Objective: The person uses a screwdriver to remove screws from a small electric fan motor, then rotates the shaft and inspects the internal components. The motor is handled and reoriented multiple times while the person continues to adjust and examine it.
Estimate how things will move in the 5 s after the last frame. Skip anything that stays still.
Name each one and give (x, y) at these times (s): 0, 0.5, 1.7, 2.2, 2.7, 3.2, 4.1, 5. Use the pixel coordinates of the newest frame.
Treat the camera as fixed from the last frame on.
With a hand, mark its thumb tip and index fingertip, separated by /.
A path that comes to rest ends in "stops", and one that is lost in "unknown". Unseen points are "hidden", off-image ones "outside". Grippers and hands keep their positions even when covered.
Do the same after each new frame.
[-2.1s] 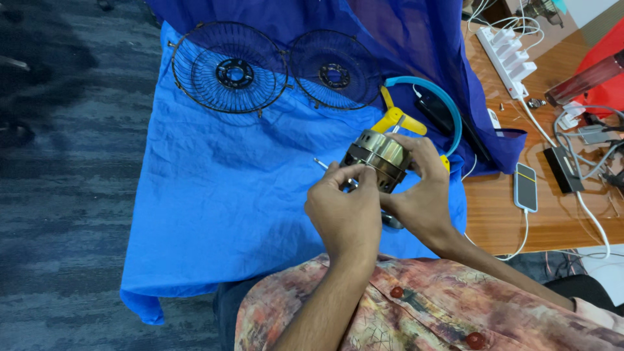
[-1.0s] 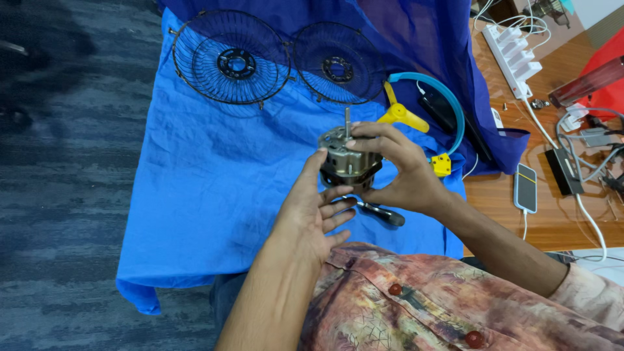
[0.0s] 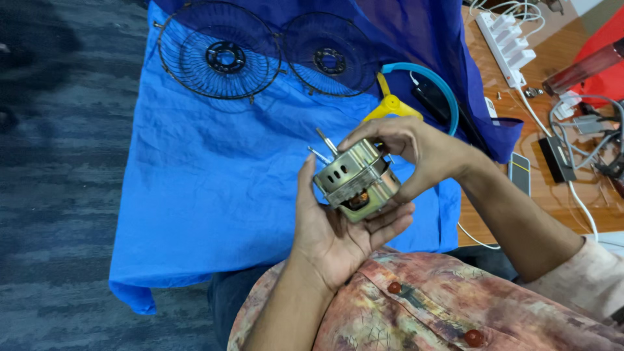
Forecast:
small metal fan motor: (357, 180) (355, 152) (354, 162) (391, 194) (405, 195) (414, 184) (407, 177) (415, 178)
left hand: (304, 158)/(387, 175) (316, 149)/(369, 122) (357, 168)/(337, 154) (318, 192)/(313, 184) (320, 189)/(320, 187) (318, 194)/(321, 189) (243, 204)/(236, 196) (389, 151)/(386, 145)
right hand: (393, 204)/(346, 147) (421, 154)/(364, 88) (373, 155)/(357, 151) (405, 188)/(378, 175) (424, 196)/(387, 175) (436, 188)/(396, 159) (422, 178)/(392, 153) (432, 173)/(387, 146)

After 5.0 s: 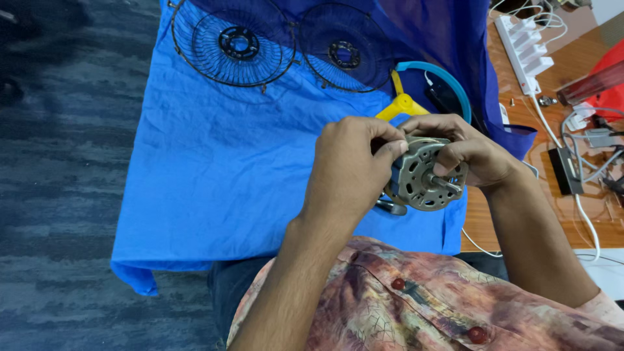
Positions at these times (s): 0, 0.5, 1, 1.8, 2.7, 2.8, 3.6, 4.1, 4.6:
small metal fan motor: (427, 174) (413, 180) (413, 174) (408, 175) (413, 176) (410, 175) (406, 170) (404, 174) (407, 178)
left hand: (404, 142)/(402, 136) (395, 153)/(390, 145) (392, 150)/(389, 140) (386, 154)/(380, 147) (381, 172)/(366, 170) (378, 171)/(364, 170) (377, 161)/(379, 150) (379, 155)/(373, 153) (376, 151)/(367, 154)
right hand: (445, 169)/(401, 139) (434, 172)/(386, 149) (442, 156)/(382, 146) (429, 155)/(372, 150) (431, 160)/(372, 157) (423, 161)/(370, 156) (434, 146)/(370, 139) (438, 153)/(367, 144) (429, 163)/(363, 153)

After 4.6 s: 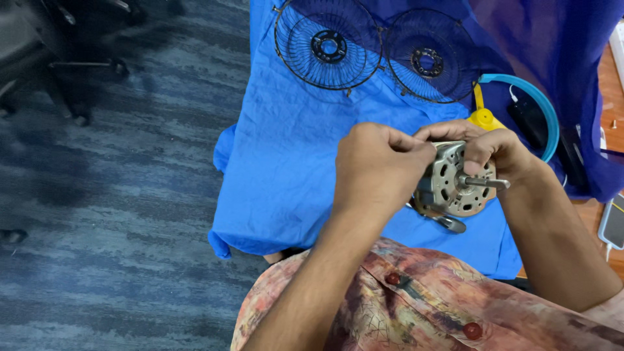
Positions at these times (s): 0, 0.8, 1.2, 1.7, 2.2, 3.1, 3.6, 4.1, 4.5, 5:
small metal fan motor: (455, 179) (457, 174) (459, 181) (461, 179) (461, 179) (456, 180) (452, 177) (453, 175) (485, 165) (494, 176)
small silver screw: hidden hidden hidden hidden hidden hidden hidden hidden (466, 133) (481, 139)
left hand: (428, 147)/(418, 150) (432, 145)/(426, 145) (439, 155)/(432, 149) (440, 152)/(432, 147) (438, 143)/(428, 144) (435, 155)/(432, 154) (431, 154)/(431, 145) (428, 148)/(423, 146) (460, 139)/(470, 122) (481, 142)/(479, 131)
right hand: (481, 167)/(413, 151) (489, 158)/(416, 145) (493, 166)/(420, 151) (495, 165)/(427, 150) (486, 160)/(430, 149) (487, 161)/(425, 152) (488, 154)/(422, 143) (486, 156)/(419, 146) (526, 141)/(447, 131) (545, 154)/(459, 133)

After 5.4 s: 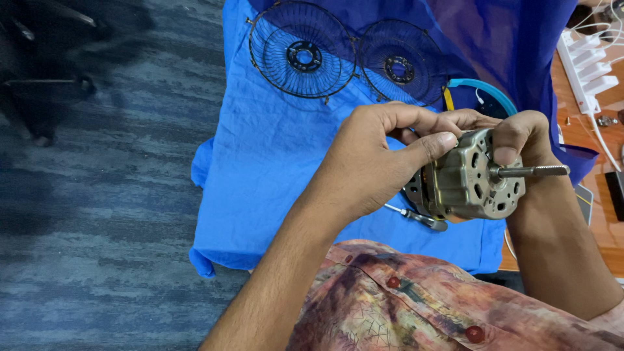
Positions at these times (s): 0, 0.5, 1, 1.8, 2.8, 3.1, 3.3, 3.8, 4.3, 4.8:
small metal fan motor: (469, 175) (467, 174) (464, 174) (467, 165) (477, 163) stops
small silver screw: (456, 142) hidden hidden hidden (455, 132) (456, 130) (458, 128) (460, 123) hidden hidden
left hand: (452, 142)/(450, 131) (450, 142)/(446, 130) (450, 141)/(444, 131) (446, 138)/(439, 126) (451, 122)/(444, 117) (460, 123)/(455, 114) (459, 120)/(452, 112) (455, 115)/(458, 108) (456, 119)/(452, 104) (461, 118)/(457, 107)
right hand: (512, 149)/(447, 140) (509, 149)/(447, 138) (512, 149)/(449, 145) (504, 137)/(435, 137) (529, 134)/(466, 123) (532, 133)/(474, 121) (531, 133)/(475, 120) (536, 133)/(488, 120) (545, 129)/(504, 118) (543, 127)/(511, 120)

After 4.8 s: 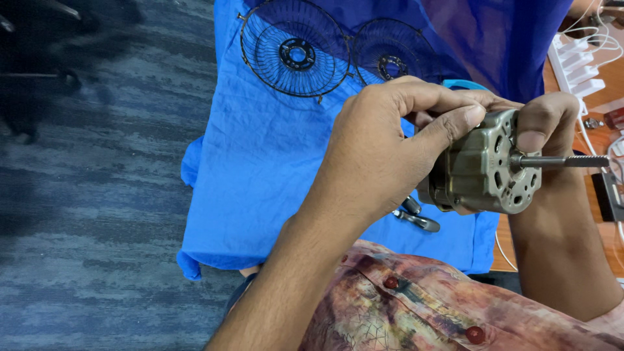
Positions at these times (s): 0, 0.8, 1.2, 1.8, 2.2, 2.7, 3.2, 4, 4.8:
small metal fan motor: (484, 162) (485, 165) (486, 161) (488, 165) (473, 149) (474, 151) (464, 152) (433, 158) (421, 160)
left hand: (476, 118)/(470, 106) (475, 120)/(473, 106) (481, 104)/(488, 107) (496, 118)/(455, 89) (519, 184)/(447, 98) (502, 233)/(445, 99) (466, 222)/(425, 75) (444, 209)/(396, 103) (432, 205)/(385, 111)
right hand: (548, 129)/(515, 121) (548, 121)/(522, 119) (548, 120)/(528, 123) (546, 114)/(534, 124) (538, 111)/(533, 127) (511, 119)/(477, 112) (494, 124)/(436, 118) (455, 135)/(407, 131) (438, 135)/(403, 137)

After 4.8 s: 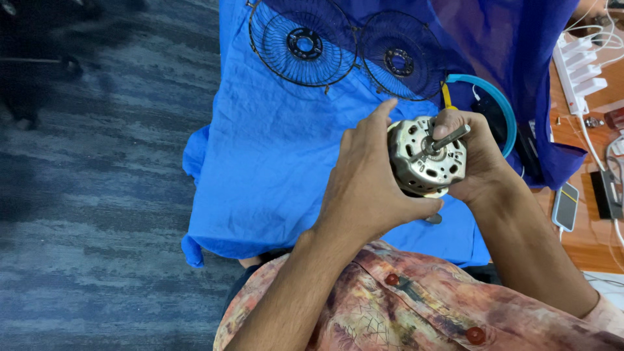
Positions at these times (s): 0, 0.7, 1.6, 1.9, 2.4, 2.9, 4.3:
small metal fan motor: (426, 157) (422, 158) (420, 159) (422, 161) (417, 159) (416, 157) (401, 157)
left hand: (437, 203)/(392, 107) (431, 204)/(395, 113) (435, 205)/(391, 116) (433, 204)/(395, 113) (427, 202)/(391, 114) (426, 196)/(394, 116) (390, 190)/(383, 121)
right hand: (443, 132)/(408, 134) (432, 130)/(417, 133) (436, 139)/(404, 130) (437, 145)/(407, 136) (429, 140)/(402, 132) (430, 142)/(400, 120) (387, 161)/(391, 131)

